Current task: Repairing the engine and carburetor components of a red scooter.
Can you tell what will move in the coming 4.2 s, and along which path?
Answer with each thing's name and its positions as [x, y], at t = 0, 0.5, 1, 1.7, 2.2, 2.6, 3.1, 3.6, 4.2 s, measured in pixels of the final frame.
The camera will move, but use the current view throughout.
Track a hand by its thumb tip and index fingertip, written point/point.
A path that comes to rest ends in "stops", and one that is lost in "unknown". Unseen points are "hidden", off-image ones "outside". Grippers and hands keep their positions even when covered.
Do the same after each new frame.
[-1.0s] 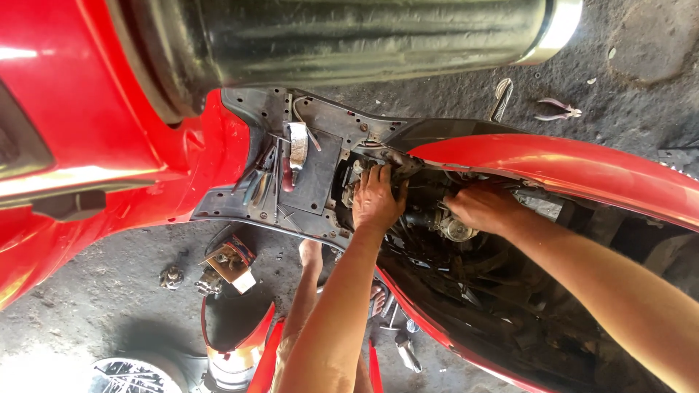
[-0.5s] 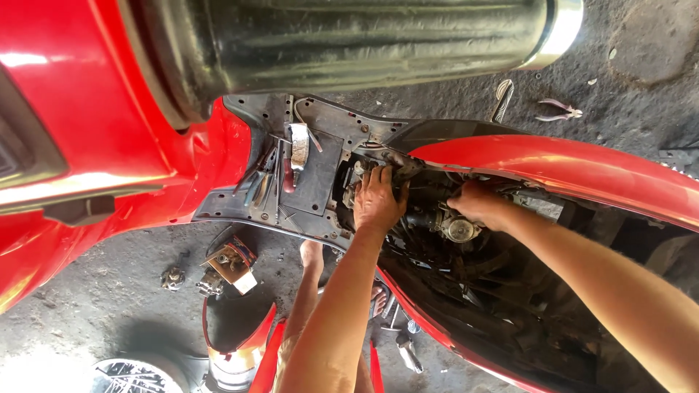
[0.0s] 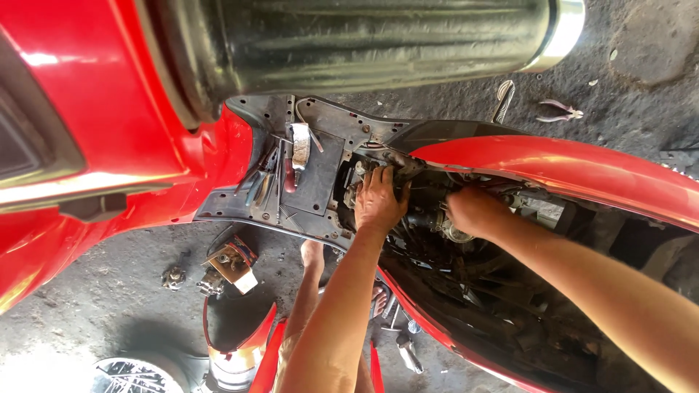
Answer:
left hand: [408, 186]/[390, 167] [409, 187]/[391, 168] [410, 185]/[391, 167] [410, 185]/[391, 166] [410, 188]/[392, 166] [411, 198]/[410, 175] [443, 216]/[452, 204] [450, 219]/[462, 216] [466, 222]/[476, 221]
right hand: [457, 214]/[473, 218] [452, 217]/[470, 222] [452, 210]/[459, 211] [449, 210]/[460, 216] [449, 205]/[460, 211] [447, 209]/[465, 221] [455, 198]/[471, 177] [472, 217]/[480, 216] [478, 228]/[482, 228]

